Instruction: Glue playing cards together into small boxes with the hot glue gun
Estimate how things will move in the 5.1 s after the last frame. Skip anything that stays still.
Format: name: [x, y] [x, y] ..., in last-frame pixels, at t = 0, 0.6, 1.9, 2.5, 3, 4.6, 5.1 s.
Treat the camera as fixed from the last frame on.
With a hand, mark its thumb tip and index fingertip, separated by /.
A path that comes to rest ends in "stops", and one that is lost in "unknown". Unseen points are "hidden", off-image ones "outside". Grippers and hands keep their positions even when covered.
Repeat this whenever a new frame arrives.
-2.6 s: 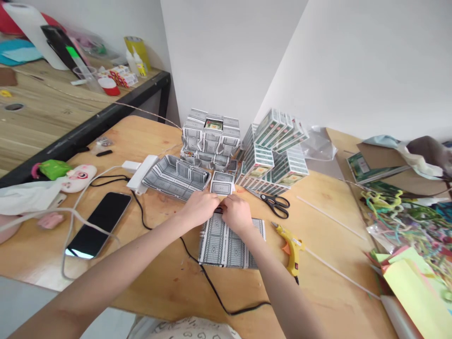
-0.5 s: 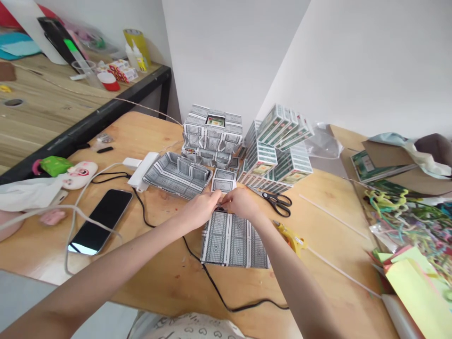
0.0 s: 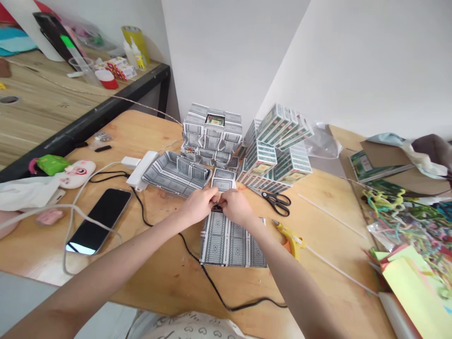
left hand: [211, 201]/[216, 203] [214, 202]/[218, 202] [215, 202]/[215, 207] [215, 205]/[217, 211] [210, 205]/[215, 207] [211, 212]/[218, 213] unknown
right hand: [226, 204]/[220, 207] [228, 205]/[221, 207] [230, 206]/[225, 207] [228, 206]/[224, 208] [229, 205]/[223, 208] [226, 210]/[221, 216] [228, 213]/[223, 216]

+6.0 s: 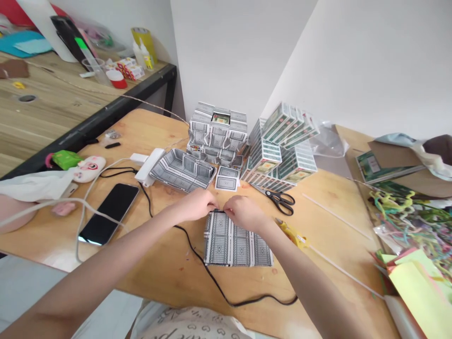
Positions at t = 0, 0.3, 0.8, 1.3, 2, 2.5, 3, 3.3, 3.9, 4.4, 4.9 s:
yellow hot glue gun: [295, 237] [295, 237] [295, 237] [295, 237] [297, 241] [305, 234] [248, 207] stops
left hand: [214, 206]/[220, 212] [213, 210]/[213, 218] [219, 210]/[217, 216] [214, 209]/[218, 213] [221, 208]/[223, 216] [214, 209]/[223, 210] [211, 208]/[221, 205] stops
right hand: [229, 211]/[227, 217] [226, 210]/[224, 215] [228, 212]/[225, 214] [230, 211]/[225, 213] [294, 250]/[304, 255] [295, 237]/[302, 241] [248, 218]/[257, 212] [244, 218]/[252, 216] [242, 217]/[250, 221] [249, 220]/[249, 221] [252, 222]/[250, 221]

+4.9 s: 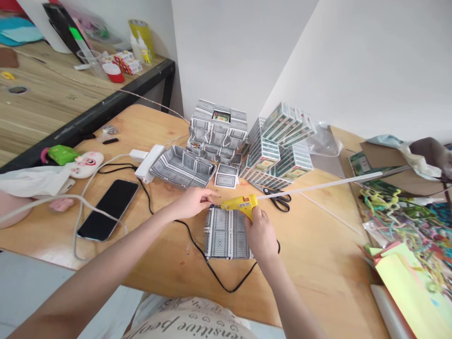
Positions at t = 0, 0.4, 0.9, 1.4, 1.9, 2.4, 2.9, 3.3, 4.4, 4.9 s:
yellow hot glue gun: [245, 204] [247, 205] [249, 204] [251, 205] [253, 206] [256, 207] [255, 206] [252, 205] [291, 236] [292, 235]
left hand: [211, 204]/[220, 198] [212, 204]/[220, 199] [211, 205]/[216, 205] [210, 205]/[215, 205] [211, 205]/[214, 205] [211, 205]/[214, 206] [211, 204]/[214, 203] [212, 204]/[214, 203] [224, 219]/[227, 208] [223, 216]/[225, 209]
right hand: [251, 217]/[249, 216] [253, 217]/[251, 217] [247, 214]/[255, 217] [253, 217]/[254, 217] [257, 219]/[257, 219] [259, 219]/[259, 220] [263, 220]/[260, 215] [263, 220]/[258, 208] [283, 237]/[299, 245] [253, 229]/[269, 218]

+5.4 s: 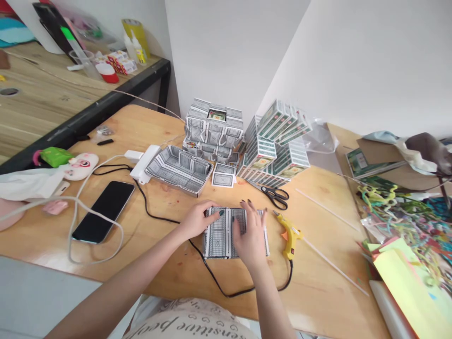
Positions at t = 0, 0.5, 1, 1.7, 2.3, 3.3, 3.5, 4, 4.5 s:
right hand: [240, 221]/[241, 203] [231, 212]/[223, 209] [230, 215]/[225, 212] stops

